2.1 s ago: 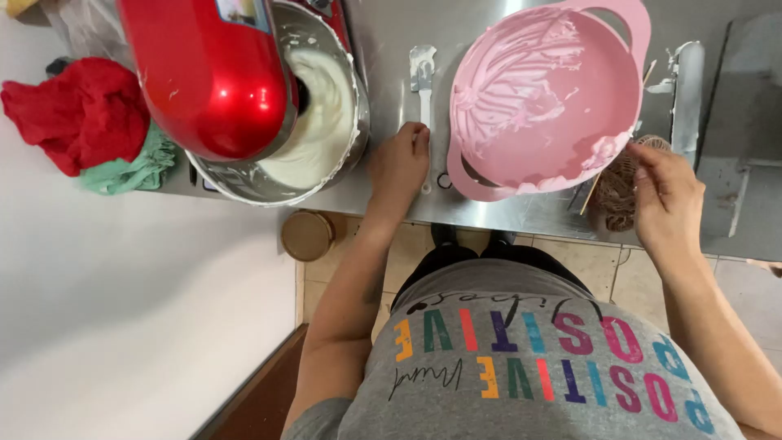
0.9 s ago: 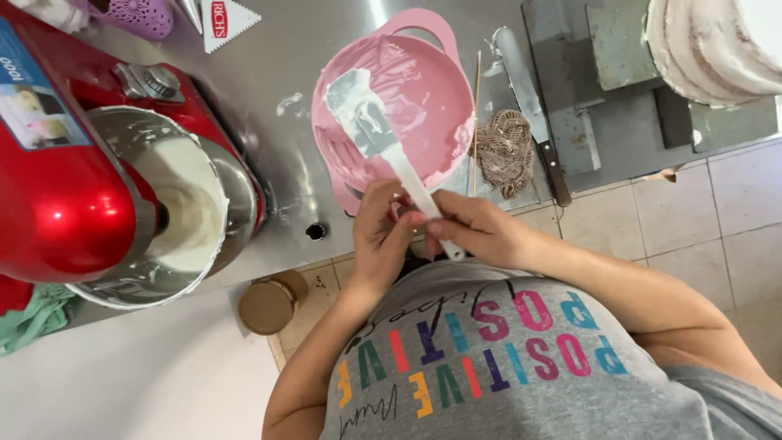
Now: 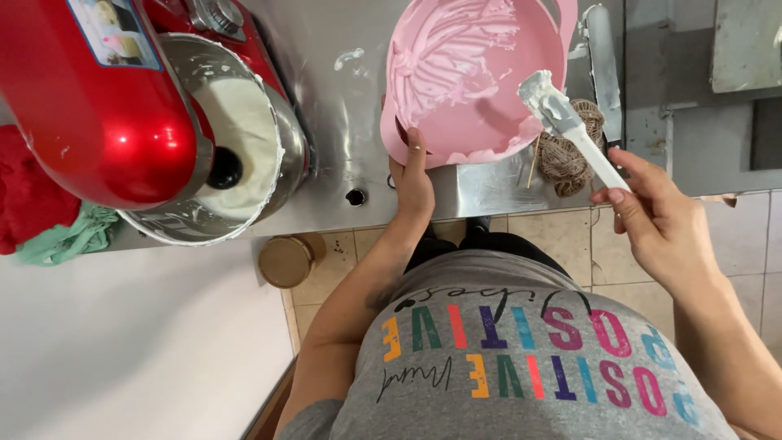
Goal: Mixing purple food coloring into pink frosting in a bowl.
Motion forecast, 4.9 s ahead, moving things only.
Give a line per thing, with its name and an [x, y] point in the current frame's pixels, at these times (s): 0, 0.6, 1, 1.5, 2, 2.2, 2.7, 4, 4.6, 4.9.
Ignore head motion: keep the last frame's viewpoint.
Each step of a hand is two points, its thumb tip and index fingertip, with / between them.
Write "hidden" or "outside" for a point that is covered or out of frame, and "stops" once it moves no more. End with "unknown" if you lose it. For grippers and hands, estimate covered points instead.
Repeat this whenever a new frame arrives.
pink two-handled bowl: [477, 73] [506, 99] [509, 96] [502, 104] [499, 103] [504, 99] [511, 101] stops
white-handled spatula: [586, 147] [556, 171] [535, 203] [550, 178] [543, 187] [523, 202] [543, 186] [549, 182] [536, 198] [540, 197]
left hand: [411, 130]/[392, 105] [446, 178]/[437, 127] [447, 177]/[439, 130] [450, 181]/[437, 133] [451, 181]/[442, 139] stops
right hand: [615, 193]/[615, 155] [585, 197]/[571, 167] [560, 221]/[541, 197] [578, 206]/[568, 178] [577, 207]/[553, 188] [551, 229]/[533, 203] [569, 214]/[553, 196] [594, 206]/[564, 181] [570, 229]/[547, 199] [576, 225]/[550, 196]

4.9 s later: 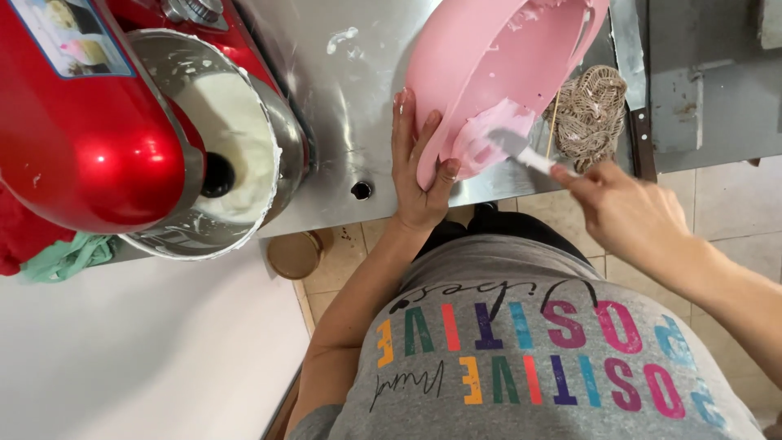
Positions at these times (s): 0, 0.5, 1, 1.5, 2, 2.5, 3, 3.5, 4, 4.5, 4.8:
pink two-handled bowl: [503, 73] [501, 73] [501, 73] [466, 59] [449, 54] [450, 57] [449, 56] [457, 51] [463, 54] [454, 57] [455, 61]
white-handled spatula: [547, 166] [524, 187] [528, 185] [561, 161] [565, 154] [549, 181] [543, 187] [524, 212] [523, 154] [554, 138] [549, 139]
left hand: [450, 160]/[435, 116] [448, 160]/[433, 116] [447, 160]/[434, 116] [429, 146]/[408, 100] [415, 139]/[383, 90] [414, 131]/[362, 81] [417, 130]/[361, 81] [421, 121]/[368, 68] [416, 130]/[374, 80] [413, 133]/[377, 85] [413, 132]/[365, 85]
right hand: [587, 194]/[558, 165] [557, 215]/[535, 188] [557, 220]/[537, 186] [616, 203]/[587, 168] [587, 193]/[583, 161] [577, 205]/[565, 182] [562, 218]/[558, 190] [556, 226]/[530, 214] [553, 188]/[544, 162] [589, 174]/[576, 148] [582, 170]/[570, 143]

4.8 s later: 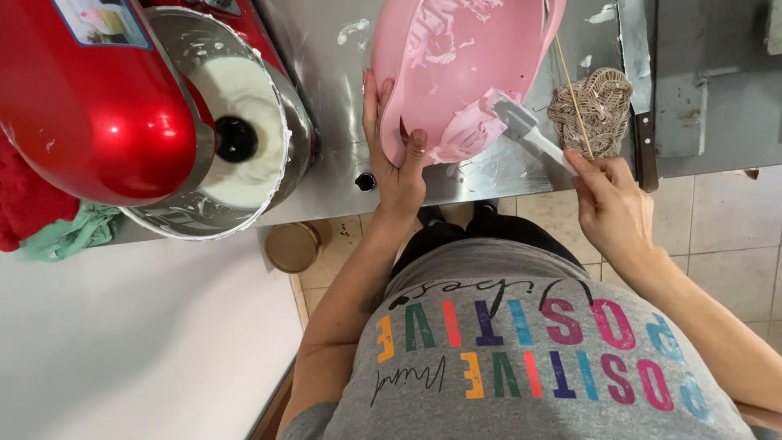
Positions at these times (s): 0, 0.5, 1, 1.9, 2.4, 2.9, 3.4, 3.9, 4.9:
pink two-handled bowl: [464, 64] [466, 62] [481, 70] [496, 74] stops
white-handled spatula: [550, 148] [589, 119] [573, 119] [550, 132] [528, 154] [526, 162] [554, 124] [533, 123] [538, 146]
left hand: [419, 132]/[374, 82] [427, 138]/[380, 83] [437, 149]/[417, 97] [444, 155]/[430, 105] [447, 155]/[434, 105] stops
right hand: [581, 181]/[571, 152] [611, 171]/[620, 124] [627, 155]/[595, 112] [587, 160]/[570, 128] [578, 173]/[540, 153] [551, 192]/[536, 163] [604, 160]/[581, 130] [568, 150]/[546, 120] [579, 184]/[548, 150]

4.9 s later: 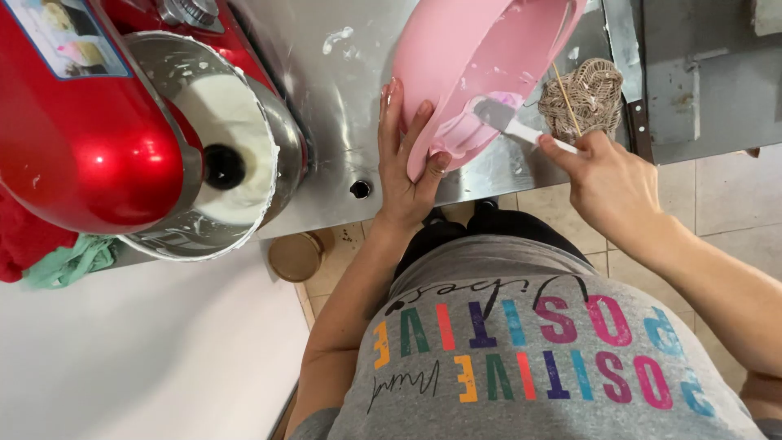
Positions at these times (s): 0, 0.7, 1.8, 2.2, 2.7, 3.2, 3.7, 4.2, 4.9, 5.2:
white-handled spatula: [535, 137] [519, 166] [533, 141] [515, 161] [533, 158] [526, 146] [509, 170] [515, 161] [526, 154] [497, 171]
left hand: [440, 154]/[425, 107] [444, 158]/[430, 109] [442, 156]/[427, 110] [442, 156]/[427, 110] [442, 155]/[425, 108] [441, 157]/[426, 111] [440, 157]/[426, 111] [438, 157]/[422, 108] [434, 155]/[413, 108] [438, 156]/[407, 104]
right hand: [580, 172]/[546, 140] [548, 195]/[530, 166] [577, 160]/[545, 138] [547, 190]/[527, 164] [575, 185]/[549, 155] [577, 170]/[545, 145] [538, 199]/[520, 170] [557, 187]/[531, 160] [558, 181]/[534, 151] [532, 196]/[514, 165]

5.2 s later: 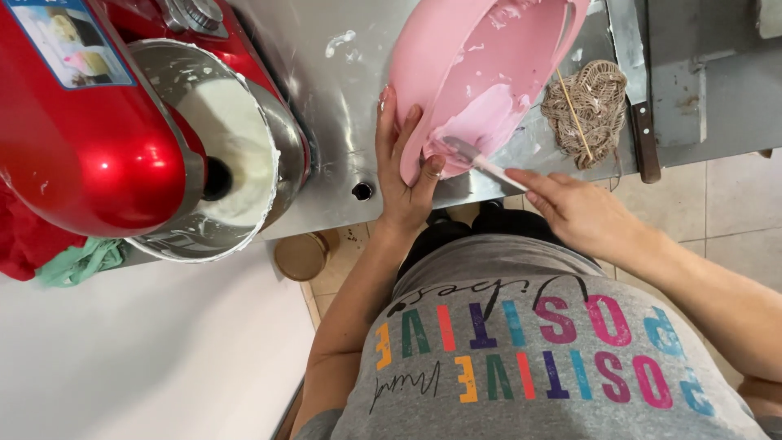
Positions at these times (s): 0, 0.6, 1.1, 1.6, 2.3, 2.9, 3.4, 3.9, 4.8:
pink two-handled bowl: [484, 76] [487, 79] [474, 72] [449, 56] [442, 42] [442, 64] stops
white-handled spatula: [499, 172] [529, 152] [542, 137] [529, 64] [532, 55] [535, 46] stops
small dark food coloring bottle: [362, 191] [362, 191] [362, 191] [362, 191] [370, 190] [376, 190] [412, 202] [458, 199] [430, 196]
long wooden skewer: [567, 97] [567, 97] [567, 97] [567, 97] [567, 97] [567, 97] [576, 91] [609, 158] [596, 236]
left hand: [437, 158]/[407, 106] [438, 159]/[418, 112] [427, 151]/[395, 103] [384, 115]/[348, 81] [370, 135]/[333, 109] [389, 192]/[366, 182] [425, 203]/[409, 188] [471, 208]/[461, 183] [447, 200]/[422, 183]
right hand: [534, 197]/[516, 166] [564, 178]/[539, 151] [583, 168]/[556, 132] [556, 51]/[573, 48] unknown

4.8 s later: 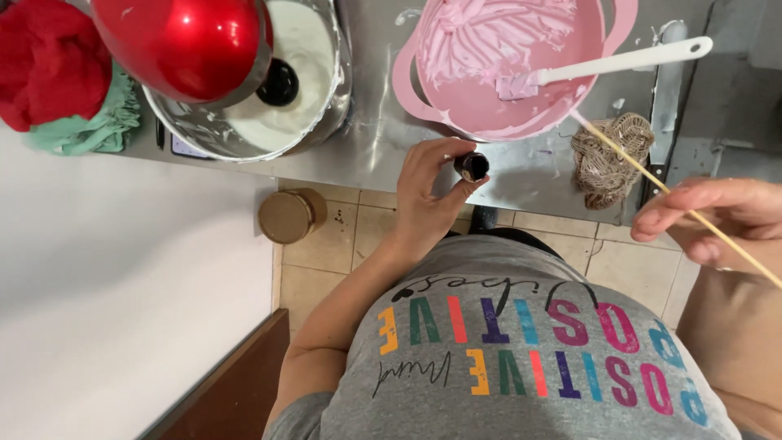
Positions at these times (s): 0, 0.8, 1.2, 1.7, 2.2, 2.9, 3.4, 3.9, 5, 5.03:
small dark food coloring bottle: [473, 165] [479, 185] [482, 192] [482, 192] [487, 197] [492, 199] [492, 199] [491, 199] [488, 191] [489, 190]
long wooden skewer: [678, 202] [668, 279] [699, 244] [672, 249] [699, 231] [695, 201] [689, 176] [681, 169] [668, 153] [667, 152]
left hand: [484, 176]/[471, 149] [495, 187]/[477, 170] [498, 193]/[478, 177] [497, 190]/[479, 176] [492, 189]/[483, 180] [495, 192]/[489, 182] [496, 192]/[490, 183] [494, 191]/[489, 183] [499, 201]/[487, 172] [500, 200]/[488, 172]
right hand: [706, 255]/[674, 202] [555, 229]/[532, 217] [570, 225]/[542, 218] [571, 231]/[545, 220] [585, 230]/[555, 222] [574, 212]/[553, 211] [599, 198]/[572, 197] [617, 187]/[587, 189] [681, 145]/[645, 159] [681, 145]/[643, 158]

